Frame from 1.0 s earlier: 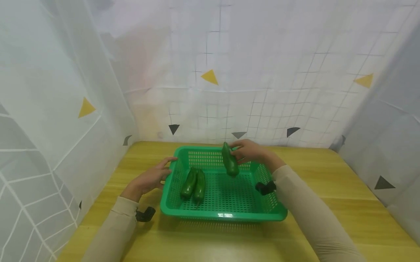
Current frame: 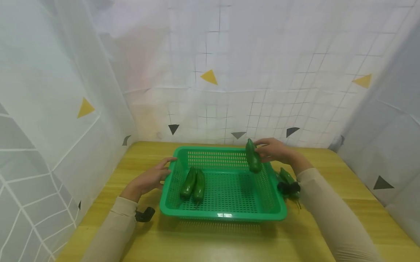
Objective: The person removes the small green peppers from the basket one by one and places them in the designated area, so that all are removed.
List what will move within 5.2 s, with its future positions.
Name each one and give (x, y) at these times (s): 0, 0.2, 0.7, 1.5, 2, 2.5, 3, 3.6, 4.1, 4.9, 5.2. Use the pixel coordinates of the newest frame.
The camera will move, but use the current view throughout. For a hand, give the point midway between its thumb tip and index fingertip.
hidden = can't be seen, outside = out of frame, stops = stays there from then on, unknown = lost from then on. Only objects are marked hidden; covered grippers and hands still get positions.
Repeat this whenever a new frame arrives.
small green pepper: (253, 156) (258, 156) (271, 158) (290, 164) (298, 171) (301, 177) (302, 181) stops
right hand: (258, 148) (264, 148) (277, 148) (295, 157) (302, 163) (305, 169) (306, 174) (306, 176) (306, 168) (290, 156) (286, 153)

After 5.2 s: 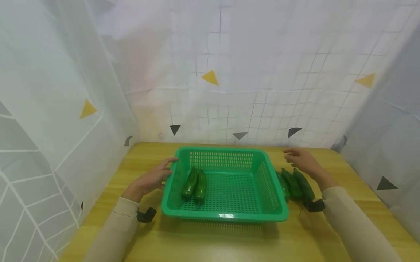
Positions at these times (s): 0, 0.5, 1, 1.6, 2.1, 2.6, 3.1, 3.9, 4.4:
right hand: (288, 154) (281, 147) (277, 143) (265, 138) (254, 136) (241, 141) (233, 144) (221, 151) (217, 155)

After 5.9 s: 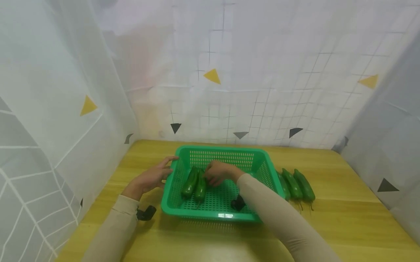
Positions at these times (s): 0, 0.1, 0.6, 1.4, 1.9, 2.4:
small green pepper: (201, 186) (201, 186) (201, 187) (205, 182) (206, 177) (216, 169)
right hand: (208, 176) (208, 177) (207, 177) (210, 171) (211, 165) (221, 159)

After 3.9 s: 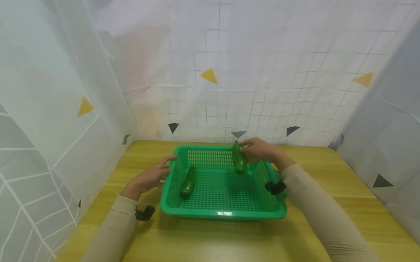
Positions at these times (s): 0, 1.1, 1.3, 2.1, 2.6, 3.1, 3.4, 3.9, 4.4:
small green pepper: (239, 159) (258, 155) (261, 154) (274, 156) (283, 159) (289, 164) (296, 167) (306, 173) (314, 179)
right hand: (244, 149) (263, 146) (266, 146) (279, 146) (287, 148) (293, 154) (299, 157) (309, 163) (316, 169)

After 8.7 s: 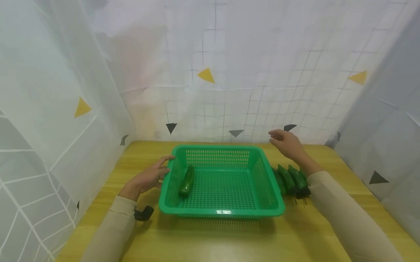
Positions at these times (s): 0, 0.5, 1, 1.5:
right hand: (274, 137) (262, 134) (254, 133) (242, 136)

